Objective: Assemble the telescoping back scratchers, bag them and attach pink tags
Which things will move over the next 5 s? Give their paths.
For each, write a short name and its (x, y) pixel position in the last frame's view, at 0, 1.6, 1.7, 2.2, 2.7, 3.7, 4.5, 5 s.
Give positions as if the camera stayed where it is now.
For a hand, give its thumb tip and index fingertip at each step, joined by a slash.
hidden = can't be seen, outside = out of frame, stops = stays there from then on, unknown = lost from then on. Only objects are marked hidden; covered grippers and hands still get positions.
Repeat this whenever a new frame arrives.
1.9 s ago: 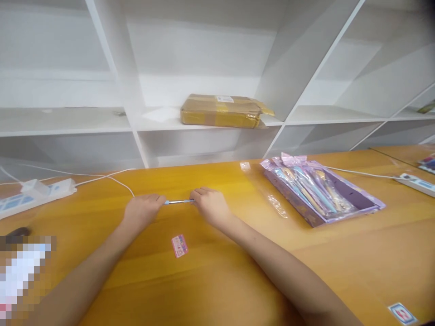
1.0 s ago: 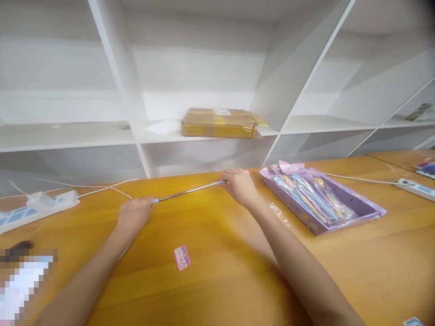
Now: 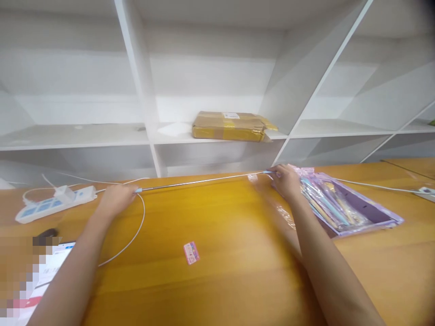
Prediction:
blue telescoping back scratcher: (200, 182) (186, 208) (186, 208) (185, 207) (188, 203) (201, 208) (218, 195) (207, 207)
clear plastic bag: (280, 208) (280, 208) (280, 208) (280, 208) (264, 199) (202, 219) (172, 192) (169, 191)
left hand: (132, 192)/(131, 196) (172, 212)/(175, 215) (173, 211)/(175, 214) (176, 211)/(176, 213) (185, 209)/(182, 211) (203, 231)/(201, 234) (182, 200)/(181, 203) (176, 197)/(175, 200)
right hand: (270, 171)/(268, 171) (204, 208)/(204, 208) (203, 207)/(204, 207) (237, 180)/(237, 182) (254, 188)/(260, 189) (215, 208)/(207, 214) (218, 190)/(215, 195) (205, 210)/(211, 215)

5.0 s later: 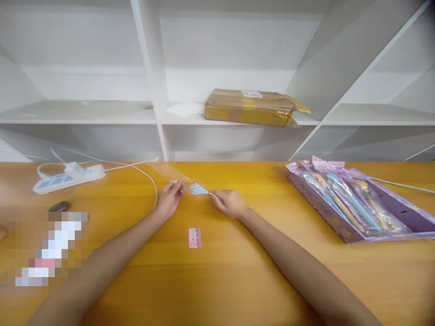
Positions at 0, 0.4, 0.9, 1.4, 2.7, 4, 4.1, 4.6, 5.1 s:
blue telescoping back scratcher: (213, 195) (213, 194) (211, 193) (210, 194) (190, 184) (184, 189) (182, 190) (180, 189) (178, 185)
clear plastic bag: (173, 175) (173, 176) (175, 174) (181, 177) (164, 177) (173, 185) (173, 186) (176, 185) (175, 181)
left hand: (182, 181)/(181, 185) (183, 183)/(182, 187) (189, 187)/(187, 186) (191, 189)/(191, 184) (184, 182)/(183, 185) (192, 190)/(192, 190) (194, 192)/(193, 191) (197, 196)/(194, 194) (195, 192)/(192, 191)
right hand: (211, 197)/(217, 203) (211, 195)/(216, 201) (211, 196)/(215, 201) (209, 196)/(209, 191) (214, 187)/(215, 181) (212, 199)/(211, 193) (211, 199)/(210, 195) (208, 203)/(206, 197) (208, 201)/(207, 201)

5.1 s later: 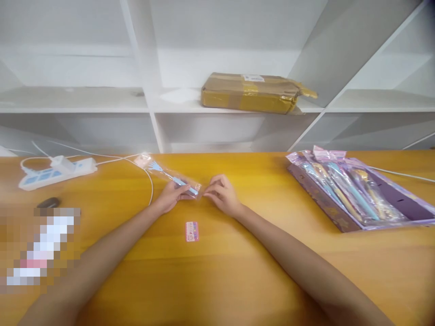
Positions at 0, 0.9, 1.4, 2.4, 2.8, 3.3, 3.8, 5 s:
blue telescoping back scratcher: (174, 178) (182, 181) (185, 183) (185, 181) (185, 185) (179, 184) (183, 188) (201, 240)
clear plastic bag: (169, 175) (180, 178) (182, 177) (182, 177) (182, 180) (178, 182) (182, 184) (201, 246)
pink tag: (192, 231) (192, 231) (192, 231) (192, 231) (192, 231) (192, 231) hidden (217, 183)
left hand: (191, 185)/(188, 184) (202, 209)/(199, 200) (201, 210)/(200, 205) (200, 202)/(198, 202) (191, 187)/(190, 185) (183, 177)/(180, 177) (186, 180)/(184, 178) (205, 207)/(197, 217)
right hand: (205, 194)/(204, 194) (201, 198)/(204, 192) (199, 202)/(204, 208) (202, 193)/(207, 204) (201, 200)/(205, 208) (190, 253)/(184, 228) unknown

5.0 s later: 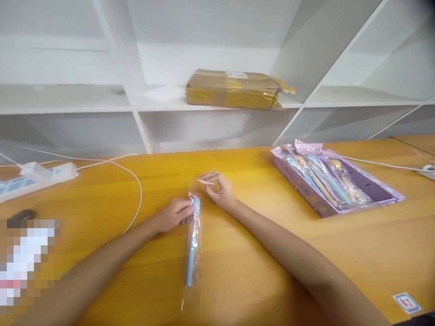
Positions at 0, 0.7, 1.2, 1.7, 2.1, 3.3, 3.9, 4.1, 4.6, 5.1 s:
blue telescoping back scratcher: (193, 241) (190, 258) (189, 252) (188, 254) (187, 258) (187, 258) (185, 252) stops
clear plastic bag: (193, 246) (190, 260) (189, 256) (188, 258) (188, 260) (187, 259) (186, 254) stops
pink tag: (206, 182) (195, 186) (206, 180) (192, 186) (189, 195) (185, 200) stops
left hand: (196, 207)/(188, 217) (192, 194)/(193, 195) (187, 190)/(186, 195) (184, 186)/(183, 191) (184, 187)/(185, 186) (183, 188)/(187, 185) (180, 185)/(183, 184) (180, 185)/(183, 184) (181, 186)/(184, 185) (182, 186)/(187, 186)
right hand: (205, 184)/(207, 184) (196, 191)/(195, 189) (210, 182)/(205, 185) (199, 190)/(197, 181) (196, 193)/(191, 189) (194, 201)/(186, 197) (196, 197)/(187, 194) (195, 198)/(185, 194) (194, 201)/(182, 196) (193, 195)/(192, 190)

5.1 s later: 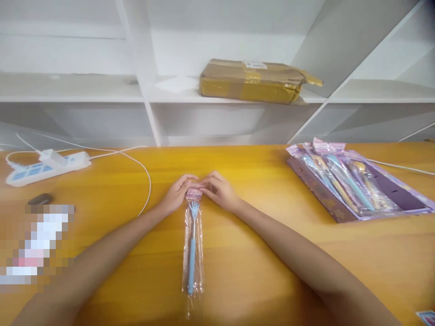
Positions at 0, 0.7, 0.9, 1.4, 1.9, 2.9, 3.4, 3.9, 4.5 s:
blue telescoping back scratcher: (192, 244) (194, 238) (191, 240) (191, 239) (192, 244) (197, 228) (201, 211) (202, 206) (208, 205)
clear plastic bag: (193, 246) (193, 243) (191, 243) (191, 243) (192, 247) (197, 229) (199, 210) (202, 206) (207, 202)
pink tag: (194, 193) (196, 187) (196, 187) (197, 186) (199, 189) (198, 178) (186, 168) (184, 167) (190, 164)
left hand: (191, 179)/(195, 179) (199, 188)/(199, 186) (199, 189)/(199, 186) (199, 188)/(197, 185) (200, 191)/(198, 188) (199, 195)/(198, 179) (193, 184)/(191, 173) (191, 184)/(193, 176) (189, 182)/(193, 189)
right hand: (201, 189)/(200, 184) (203, 187)/(200, 187) (203, 188)/(200, 188) (203, 187)/(204, 182) (199, 192)/(205, 196) (207, 178)/(208, 189) (202, 215)/(202, 197) (202, 214)/(200, 199) (210, 210)/(207, 199)

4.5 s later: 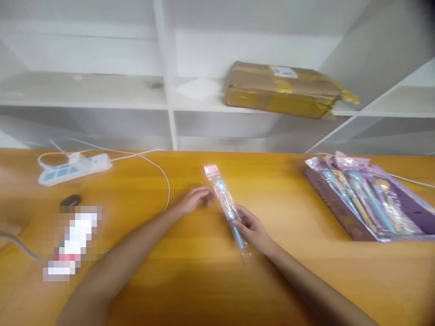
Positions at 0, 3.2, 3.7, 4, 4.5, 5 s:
bunch of bagged back scratchers: (366, 197) (362, 182) outside outside outside (251, 195)
left hand: (212, 190)/(214, 196) (222, 206)/(219, 215) (222, 207)/(218, 215) (223, 208)/(218, 216) (222, 204)/(217, 218) (213, 190)/(211, 186)
right hand: (232, 220)/(227, 207) (348, 203)/(383, 195) (434, 192)/outside unknown

